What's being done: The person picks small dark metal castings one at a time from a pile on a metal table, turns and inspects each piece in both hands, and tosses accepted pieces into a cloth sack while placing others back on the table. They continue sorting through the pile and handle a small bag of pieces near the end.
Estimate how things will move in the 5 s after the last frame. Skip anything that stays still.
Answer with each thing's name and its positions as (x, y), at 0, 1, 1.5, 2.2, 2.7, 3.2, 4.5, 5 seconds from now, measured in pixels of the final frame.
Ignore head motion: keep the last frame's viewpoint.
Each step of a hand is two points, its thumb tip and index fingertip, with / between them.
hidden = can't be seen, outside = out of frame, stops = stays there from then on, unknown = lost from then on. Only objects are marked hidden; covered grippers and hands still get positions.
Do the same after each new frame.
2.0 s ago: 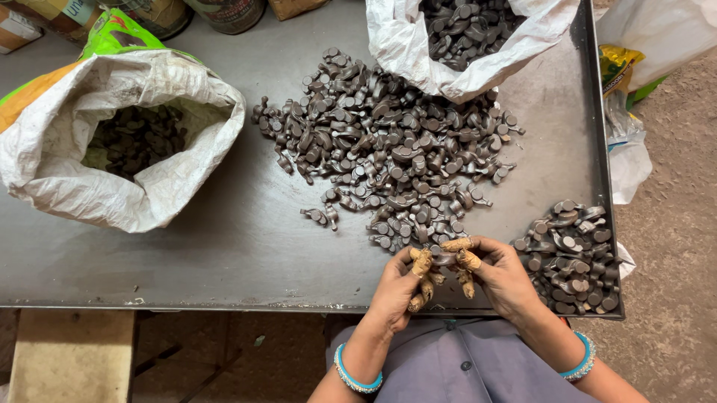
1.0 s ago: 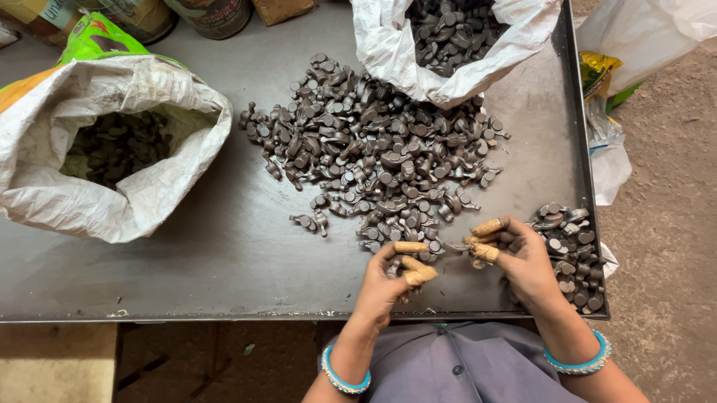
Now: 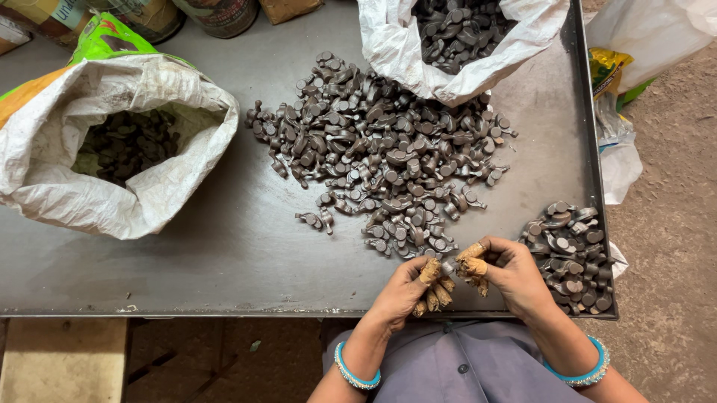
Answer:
small dark metal casting: hidden hidden hidden (441, 251) (449, 257) (407, 284) hidden hidden
small dark metal casting: hidden hidden hidden hidden hidden hidden (466, 254) (405, 270)
handful of dark metal castings: hidden hidden (426, 300) (394, 282) (427, 288) (402, 290) (412, 292) (389, 288)
left hand: (438, 267)/(449, 271) (436, 267)/(433, 252) (436, 265)/(447, 277) (403, 260)/(406, 262) (435, 264)/(443, 260) (405, 256)/(419, 267) (426, 275)/(433, 260) (393, 253)/(404, 257)
right hand: (469, 263)/(466, 260) (473, 253)/(474, 236) (469, 253)/(465, 252) (462, 252)/(457, 234) (470, 250)/(466, 255) (448, 266)/(446, 251) (483, 251)/(467, 246) (442, 252)/(441, 232)

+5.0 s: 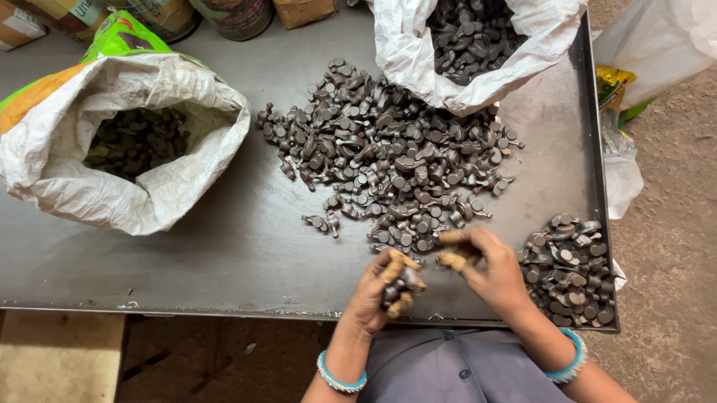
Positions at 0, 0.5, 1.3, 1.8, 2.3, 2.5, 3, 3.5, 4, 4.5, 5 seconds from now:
small dark metal casting: hidden (454, 250) (458, 271) hidden hidden hidden hidden hidden hidden hidden hidden
handful of dark metal castings: (393, 293) (402, 290) (435, 295) (436, 284) (466, 28) hidden hidden hidden hidden hidden hidden
small dark metal casting: hidden hidden hidden hidden hidden (480, 229) (452, 265) (269, 231) hidden hidden hidden
left hand: (398, 259)/(409, 263) (415, 267)/(425, 265) (439, 269)/(451, 270) (436, 253)/(452, 259) (467, 41)/(465, 40) (475, 181)/(465, 156) (431, 262)/(433, 255) (266, 223)/(258, 212) (368, 245)/(339, 215) (423, 261)/(406, 238) (439, 274)/(437, 260)
right hand: (447, 260)/(447, 240) (472, 240)/(469, 228) (478, 255)/(478, 252) (472, 245)/(472, 227) (466, 234)/(469, 216) (470, 239)/(482, 222) (473, 274)/(480, 252) (469, 234)/(475, 207) (469, 263)/(467, 240) (471, 264)/(470, 244) (472, 267)/(470, 246)

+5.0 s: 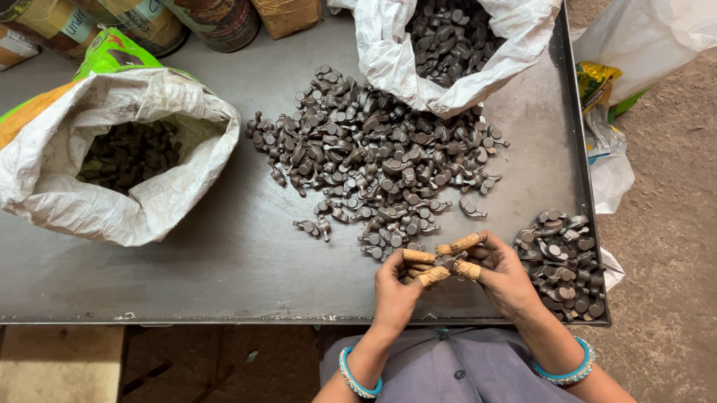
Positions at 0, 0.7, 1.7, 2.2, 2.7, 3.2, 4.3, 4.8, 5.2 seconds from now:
small dark metal casting: hidden hidden hidden hidden hidden hidden (453, 262) (448, 267) (403, 288)
handful of dark metal castings: hidden hidden hidden hidden hidden hidden hidden (424, 298) (400, 295)
left hand: (430, 274)/(427, 260) (407, 257)/(414, 266) (424, 273)/(407, 240) (406, 256)/(420, 260) (385, 256)/(392, 263) (392, 258)/(388, 255) (436, 274)/(439, 274) (430, 269)/(440, 280) (400, 262)/(417, 273)
right hand: (462, 265)/(459, 245) (439, 260)/(432, 237) (477, 254)/(466, 237) (432, 260)/(434, 239) (433, 240)/(440, 219) (437, 278)/(436, 249) (470, 261)/(468, 241) (463, 260)/(452, 252) (438, 280)/(432, 262)

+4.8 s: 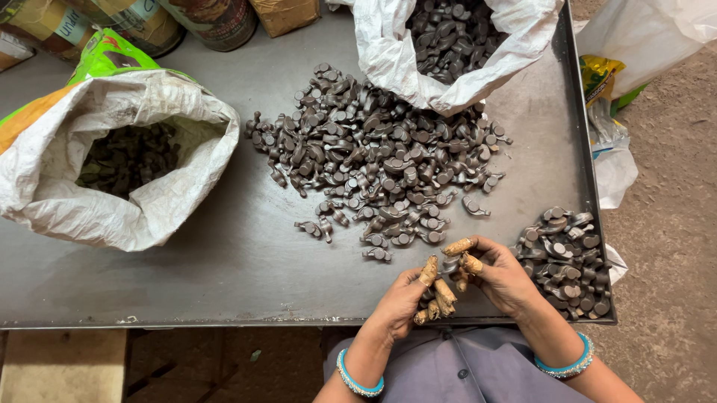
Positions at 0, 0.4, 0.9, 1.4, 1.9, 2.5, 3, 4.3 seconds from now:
small dark metal casting: (451, 266) (406, 289) hidden hidden hidden hidden hidden hidden
small dark metal casting: hidden hidden (436, 265) (465, 256) (456, 264) hidden hidden hidden
handful of dark metal castings: (428, 298) (404, 295) (342, 272) (375, 274) (395, 279) (383, 297) (394, 298) (393, 286)
left hand: (434, 269)/(444, 279) (403, 262)/(420, 273) (369, 268)/(350, 237) (404, 275)/(396, 255) (415, 267)/(419, 269) (394, 276)/(407, 275) (412, 283)/(424, 272) (410, 275)/(415, 268)
right hand: (466, 259)/(455, 251) (442, 280)/(435, 262) (438, 280)/(438, 254) (482, 255)/(460, 246) (470, 260)/(451, 255) (468, 252)/(458, 238) (471, 247)/(475, 230) (465, 246)/(465, 230)

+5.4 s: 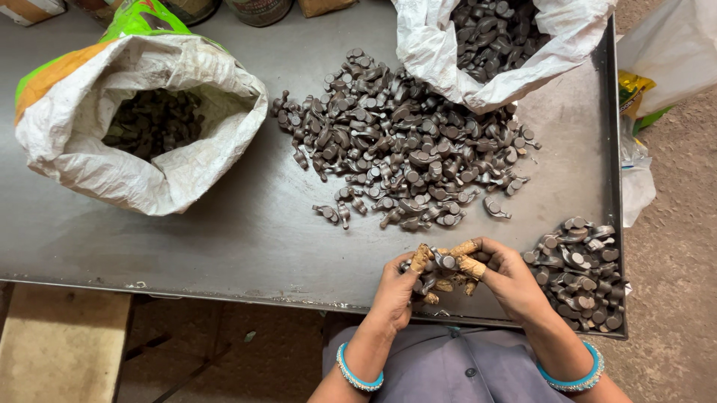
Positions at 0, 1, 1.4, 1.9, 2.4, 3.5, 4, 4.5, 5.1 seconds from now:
handful of dark metal castings: (430, 272) (438, 268) (434, 273) (447, 275) (443, 282) (490, 222) hidden hidden hidden
left hand: (422, 259)/(420, 253) (438, 261)/(432, 251) (433, 266)/(427, 266) (426, 286)/(426, 271) (426, 282)/(424, 276) (229, 186)/(220, 168) (313, 231)/(300, 217) (344, 231)/(336, 216) (445, 256)/(450, 243)
right hand: (465, 264)/(457, 255) (467, 272)/(463, 242) (452, 281)/(454, 260) (456, 278)/(448, 251) (456, 282)/(446, 261) (465, 231)/(471, 208) (492, 3)/outside (508, 61)/(531, 30) (480, 272)/(480, 250)

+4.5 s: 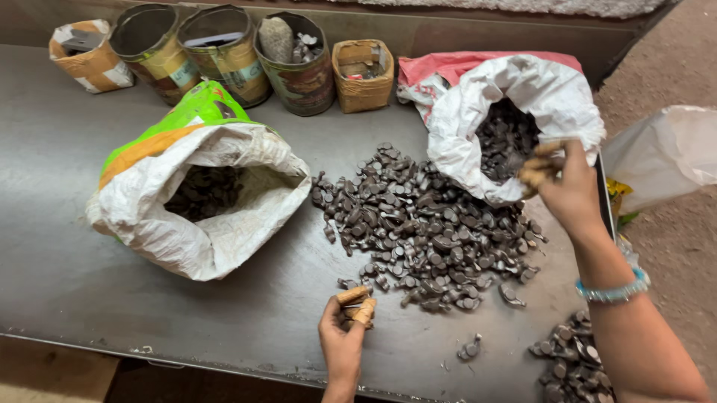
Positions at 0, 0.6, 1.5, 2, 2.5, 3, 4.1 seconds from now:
small dark metal casting: hidden hidden hidden hidden (483, 341) (484, 339) (471, 327)
left hand: (370, 307)/(362, 292) (467, 341)/(470, 328) (406, 304)/(398, 288) (379, 299)/(370, 287) (387, 303)/(371, 271) (416, 335)/(406, 310) (404, 308)/(389, 280)
right hand: (524, 171)/(542, 150) (500, 360)/(499, 337) (479, 359)/(476, 339) (475, 333)/(477, 310) (499, 366)/(481, 358) (476, 353)/(491, 326) (476, 337)/(474, 316)

